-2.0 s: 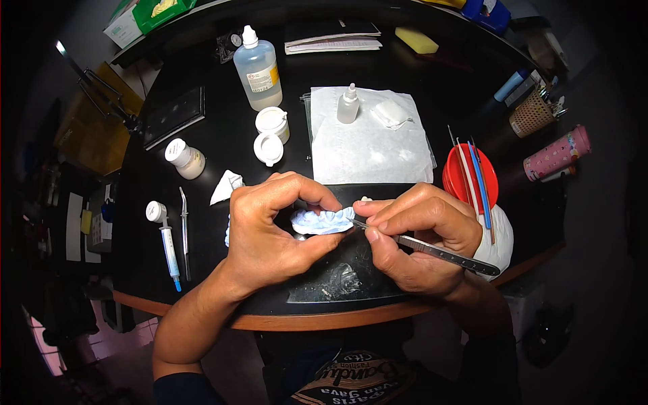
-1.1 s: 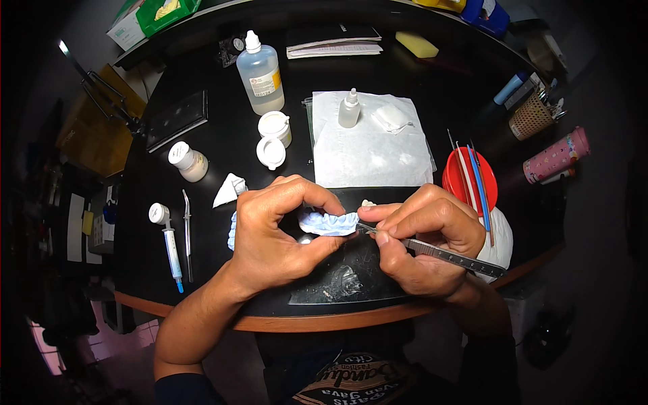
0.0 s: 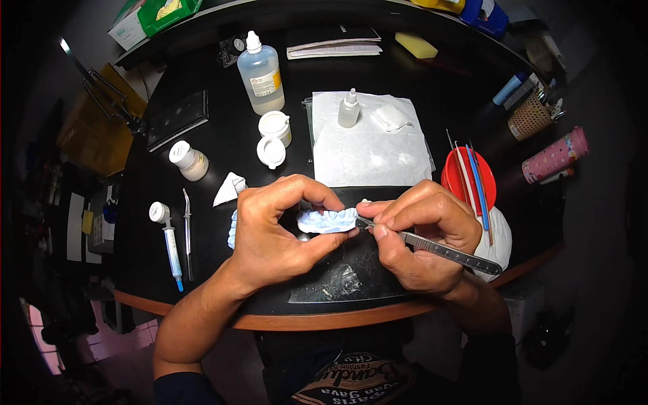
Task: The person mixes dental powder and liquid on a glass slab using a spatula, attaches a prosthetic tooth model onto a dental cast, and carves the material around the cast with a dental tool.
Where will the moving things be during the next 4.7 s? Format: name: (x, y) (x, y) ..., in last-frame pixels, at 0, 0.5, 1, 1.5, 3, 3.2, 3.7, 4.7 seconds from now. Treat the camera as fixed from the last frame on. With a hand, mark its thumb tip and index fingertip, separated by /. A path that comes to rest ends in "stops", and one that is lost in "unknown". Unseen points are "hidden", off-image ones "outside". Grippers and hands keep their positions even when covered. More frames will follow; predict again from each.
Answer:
light blue dental cast: (327, 220) (325, 220) (318, 214) (327, 210) (346, 208) stops
metal scalpel carving tool: (430, 246) (426, 250) (415, 235) (415, 234) (411, 262) stops
left hand: (346, 229)/(335, 208) (343, 226)/(332, 206) (341, 219)/(332, 197) (345, 224)/(339, 187) (344, 219)/(350, 180) stops
right hand: (375, 227)/(386, 221) (371, 230)/(381, 223) (362, 231)/(370, 211) (365, 218)/(373, 204) (364, 231)/(386, 229) (366, 231)/(385, 228) (365, 230)/(382, 226) (366, 231)/(378, 226)

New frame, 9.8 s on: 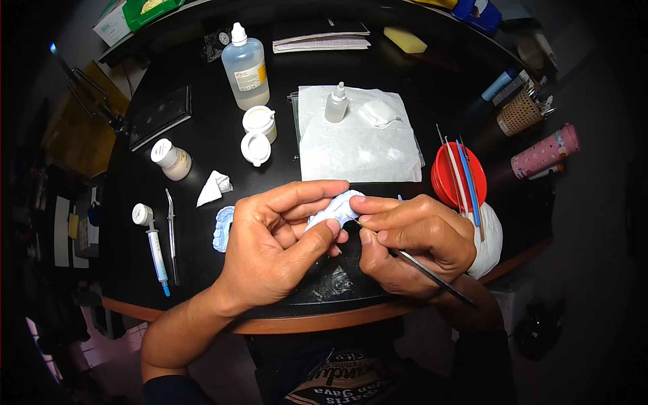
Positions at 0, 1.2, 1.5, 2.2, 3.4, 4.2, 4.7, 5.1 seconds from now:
light blue dental cast: (336, 210) (334, 210) (335, 209) (334, 209) hidden (333, 209) (335, 207) (321, 208)
metal scalpel carving tool: (415, 263) (411, 264) (411, 267) (411, 266) (409, 264) (410, 264) (417, 260) (425, 252)
right hand: (360, 229)/(381, 230) (359, 233)/(375, 235) (358, 234)/(375, 235) (356, 236)/(376, 237) (357, 232)/(376, 235) (357, 234)/(375, 234) (361, 229)/(382, 227) (379, 220)/(399, 217)

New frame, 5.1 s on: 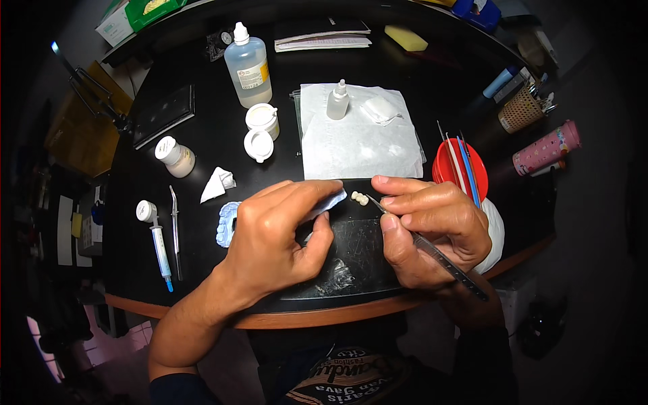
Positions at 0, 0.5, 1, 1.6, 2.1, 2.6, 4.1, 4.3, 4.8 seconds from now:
metal scalpel carving tool: (427, 247) (430, 250) (416, 253) (423, 252) (416, 255) stops
left hand: (318, 211)/(333, 181) (335, 213)/(338, 182) (335, 225)/(341, 180) (338, 229)/(337, 175) (332, 228)/(334, 179) (326, 221)/(335, 178) (320, 221)/(339, 165) stops
right hand: (381, 215)/(400, 211) (381, 217)/(401, 216) (368, 217)/(381, 214) (369, 219)/(386, 213) (364, 223)/(377, 220) (363, 222)/(379, 220) (356, 222)/(370, 218) (356, 221)/(370, 218) (359, 224)/(375, 222)

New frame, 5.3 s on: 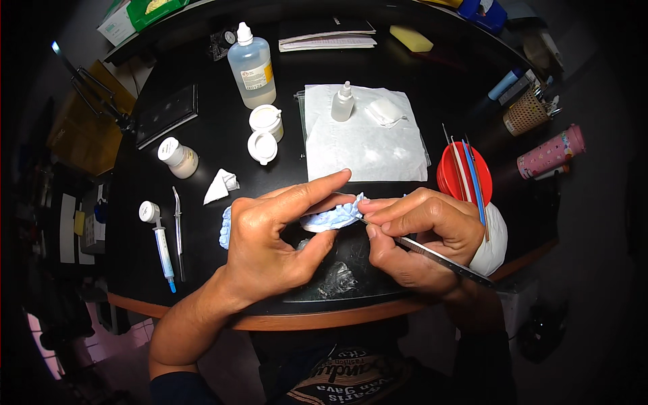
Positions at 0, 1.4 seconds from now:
metal scalpel carving tool: (426, 252) (412, 260)
left hand: (323, 224)/(341, 168) (347, 232)/(341, 161)

